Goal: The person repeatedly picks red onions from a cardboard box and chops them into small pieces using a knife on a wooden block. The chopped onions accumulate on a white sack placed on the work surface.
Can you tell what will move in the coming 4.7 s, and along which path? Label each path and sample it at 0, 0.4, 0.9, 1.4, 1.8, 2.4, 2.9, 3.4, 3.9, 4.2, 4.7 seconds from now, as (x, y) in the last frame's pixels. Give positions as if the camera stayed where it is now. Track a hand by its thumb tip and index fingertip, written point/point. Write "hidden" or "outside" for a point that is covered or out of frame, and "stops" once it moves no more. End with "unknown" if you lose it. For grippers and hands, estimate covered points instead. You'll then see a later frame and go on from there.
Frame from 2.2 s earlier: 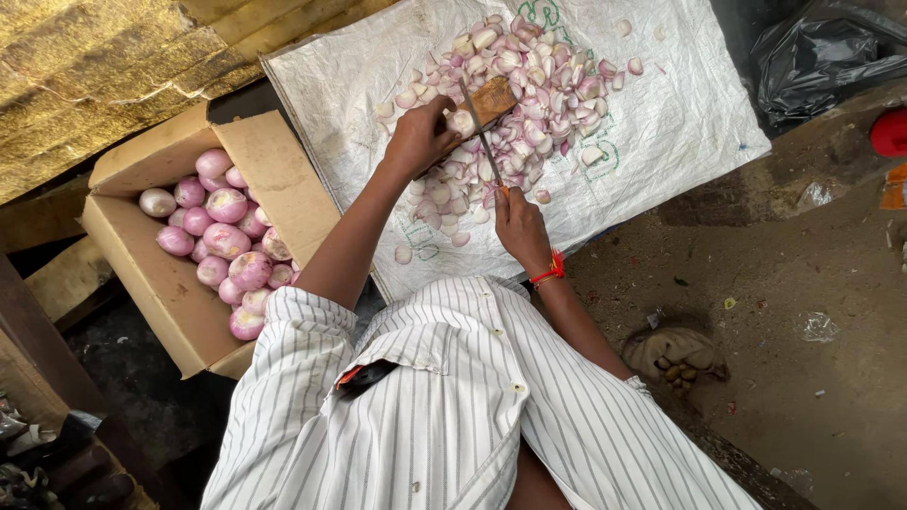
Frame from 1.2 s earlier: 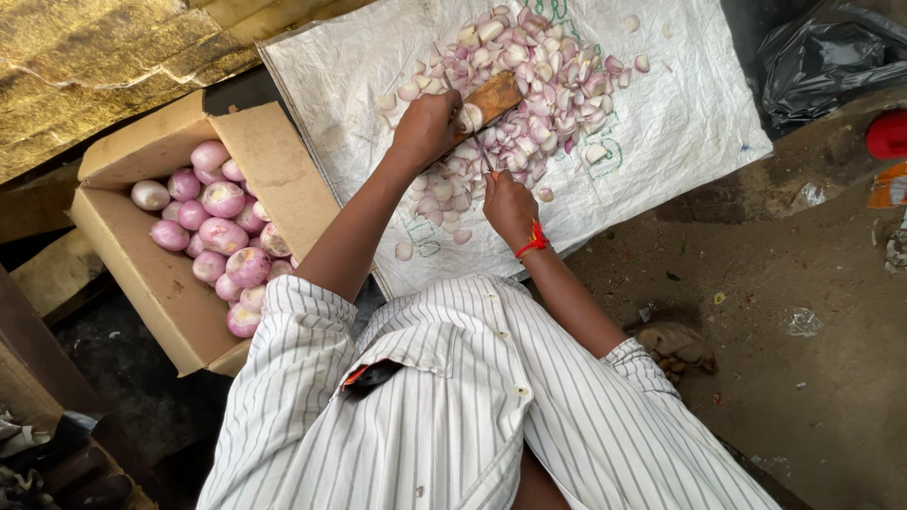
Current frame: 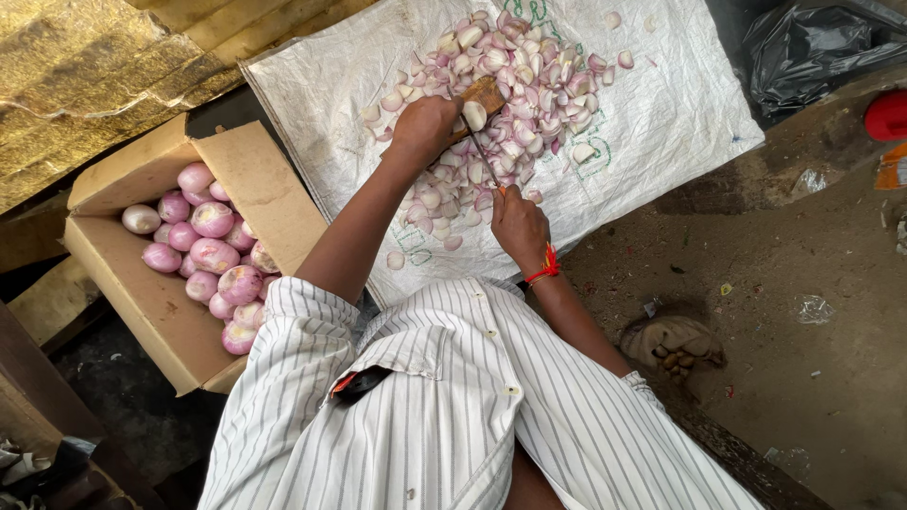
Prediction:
knife with orange handle: (482, 156) (482, 153) (478, 148) (481, 151) (480, 149) (475, 152) (471, 149) (468, 149) (465, 150) (466, 157) (469, 170)
left hand: (449, 120)/(450, 110) (439, 113)/(444, 108) (440, 117)/(443, 114) (441, 116)/(443, 113) (440, 120)/(443, 117) (440, 123)/(443, 119) (440, 131)/(441, 125) (437, 130)/(437, 124) (434, 130)/(437, 125) (436, 129)/(437, 124) (385, 102)/(385, 94)
right hand: (493, 193)/(505, 202) (490, 184)/(505, 190) (488, 179)/(504, 188) (490, 181)/(506, 188) (489, 179)/(505, 187) (487, 182)/(502, 189) (482, 178)/(498, 186) (480, 180)/(496, 187) (479, 183)/(495, 189) (480, 185)/(495, 192) (476, 205)/(488, 208)

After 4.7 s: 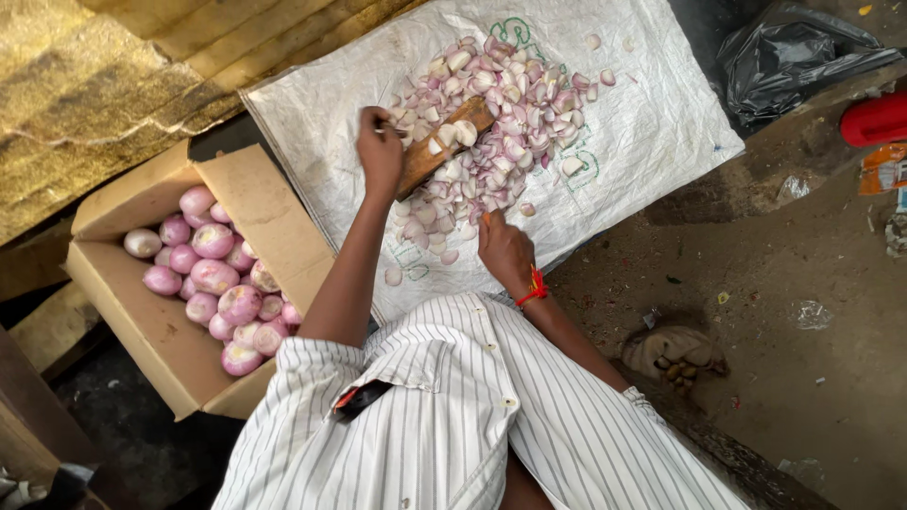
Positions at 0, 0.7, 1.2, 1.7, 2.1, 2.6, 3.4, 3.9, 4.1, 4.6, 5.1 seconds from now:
knife with orange handle: (472, 187) (461, 191) (525, 155) (482, 154) (480, 157) (467, 177) (469, 166) (468, 172) (466, 169) stops
red onion half: hidden (494, 111) (408, 97) (438, 142) stops
left hand: (391, 122)/(391, 114) (493, 126)/(489, 115) (414, 95)/(416, 75) (439, 150)/(437, 131) (435, 151)/(441, 135) (433, 151)/(438, 142) (436, 149)/(434, 145) stops
right hand: (479, 220)/(491, 224) (471, 210)/(482, 210) (532, 189)/(540, 195) (496, 206)/(507, 214) (495, 208)/(505, 215) (480, 207)/(495, 217) (480, 198)/(495, 205) (479, 203)/(495, 210) (478, 199)/(494, 206) stops

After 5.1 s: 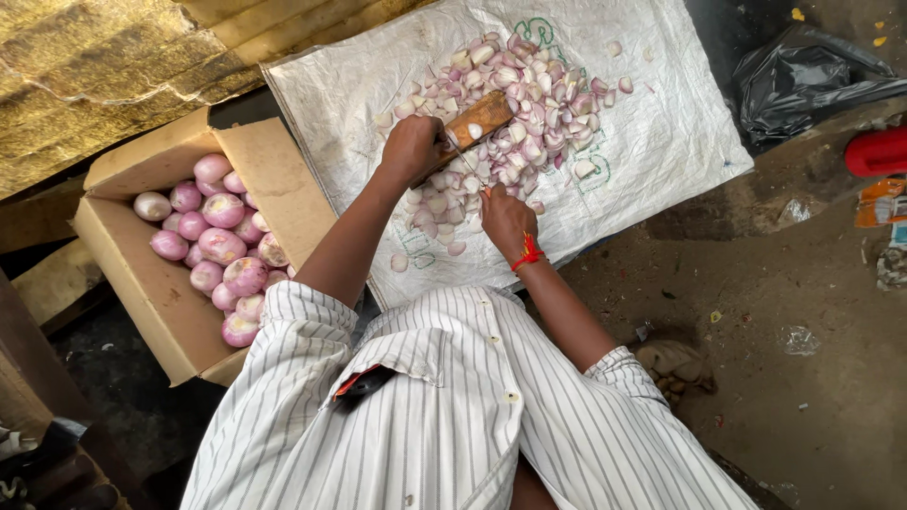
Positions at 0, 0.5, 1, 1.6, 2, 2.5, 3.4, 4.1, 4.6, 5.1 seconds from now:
knife with orange handle: (468, 164) (471, 165) (465, 161) (468, 166) (465, 165) (461, 158) (517, 109) (517, 106) (527, 164) (535, 168)
peeled red onion: (211, 169) (211, 169) (211, 169) (211, 169) (211, 169) (211, 169) (211, 169) (211, 169) (213, 143) (179, 159)
left hand: (442, 142)/(442, 140) (443, 144)/(442, 139) (441, 143)/(437, 139) (436, 141)/(438, 137) (435, 138)/(437, 136) (433, 140)/(437, 134) (125, 267)/(126, 256) (227, 228)/(193, 199) (240, 141)/(193, 135) (170, 151)/(177, 135)
right hand: (480, 192)/(497, 199) (481, 195)/(497, 201) (480, 194)/(497, 199) (479, 200)/(496, 207) (480, 204)/(495, 212) (475, 195)/(487, 204) (527, 159)/(536, 166) (529, 166)/(537, 178) (527, 217)/(530, 230) (534, 226)/(533, 241)

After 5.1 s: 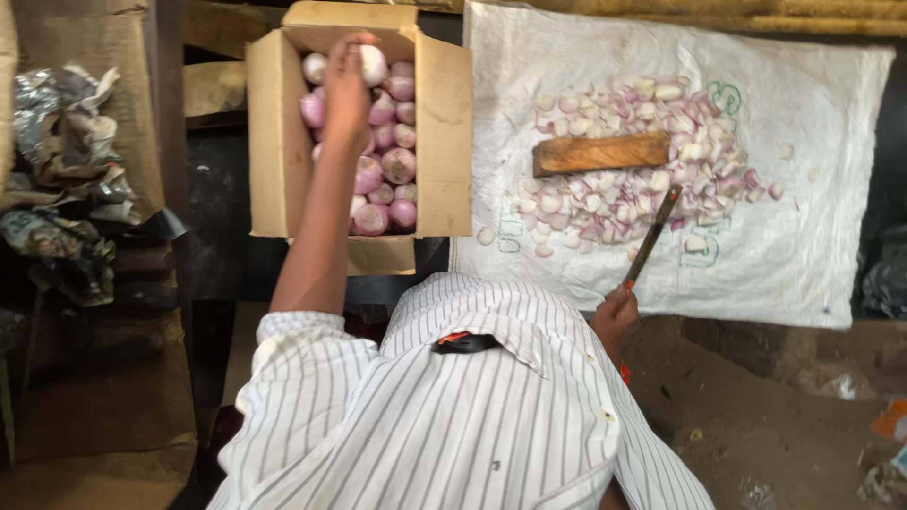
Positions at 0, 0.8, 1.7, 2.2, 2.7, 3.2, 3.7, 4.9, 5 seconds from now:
knife with orange handle: (651, 238) (643, 231) (616, 194) (610, 190) (606, 183) (634, 188) (619, 193) (616, 205) (615, 201)
peeled red onion: (367, 64) (613, 164) (603, 164) (607, 166) (617, 165) (610, 160) stops
left hand: (361, 52)/(374, 41) (606, 182)/(631, 153) (602, 170)/(613, 153) (600, 162)/(604, 151) (603, 180)/(622, 154) (612, 171)/(596, 155) (611, 164)/(623, 157) (607, 161)/(602, 161) (601, 160)/(600, 162)
right hand: (620, 288)/(608, 301) (621, 282)/(614, 293) (607, 245)/(608, 255) (597, 230)/(602, 243) (600, 227)/(588, 245) (618, 243)/(615, 253) (608, 245)/(611, 257) (608, 233)/(616, 246) (607, 232)/(615, 245)

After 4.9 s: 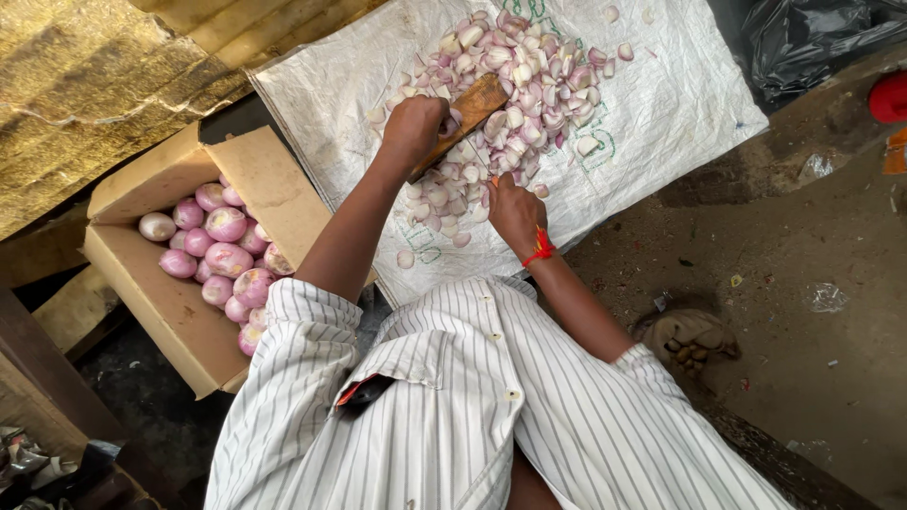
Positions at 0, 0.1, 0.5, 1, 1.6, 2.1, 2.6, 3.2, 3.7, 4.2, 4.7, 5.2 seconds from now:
knife with orange handle: (476, 156) (472, 153) (473, 155) (470, 154) (468, 152) (466, 157) (466, 159) (457, 152) (454, 149) (459, 196) (511, 135) (565, 150)
red onion half: hidden hidden hidden hidden hidden hidden hidden hidden hidden hidden (502, 76) (499, 97)
left hand: (440, 124)/(437, 127) (436, 126)/(437, 128) (436, 129)/(437, 126) (439, 131)/(436, 128) (435, 134)/(433, 131) (432, 132)/(433, 130) (434, 134)/(432, 130) (428, 133)/(429, 128) (429, 131)/(428, 126) (364, 120)/(367, 114) (427, 114)/(428, 107) (492, 129)/(496, 118)
right hand: (485, 185)/(502, 190) (484, 184)/(500, 189) (482, 183)/(499, 188) (480, 181)/(496, 187) (480, 181)/(496, 187) (481, 186)/(498, 191) (482, 190)/(497, 196) (473, 182)/(489, 188) (474, 182)/(490, 190) (468, 219)/(483, 222) (513, 167)/(522, 174) (557, 215)/(556, 224)

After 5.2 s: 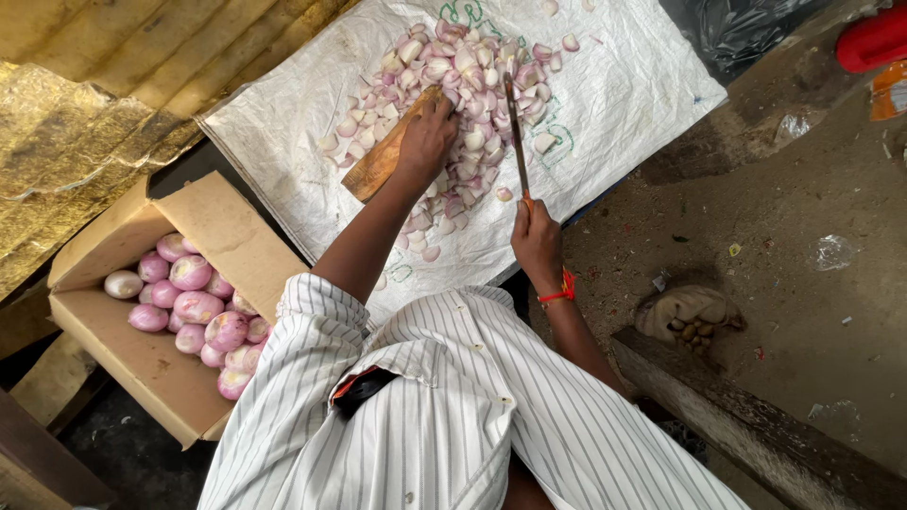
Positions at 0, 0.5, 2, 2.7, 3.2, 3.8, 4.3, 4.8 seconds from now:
knife with orange handle: (517, 140) (529, 156) (428, 156) (419, 167) stops
red onion half: (445, 99) (367, 134) (385, 157) (388, 152) stops
left hand: (446, 131)/(447, 120) (374, 144)/(377, 120) (381, 163)/(385, 144) (377, 153)/(379, 149) stops
right hand: (520, 204)/(522, 213) (531, 219)/(533, 229) (457, 212)/(466, 218) (436, 195)/(454, 196) stops

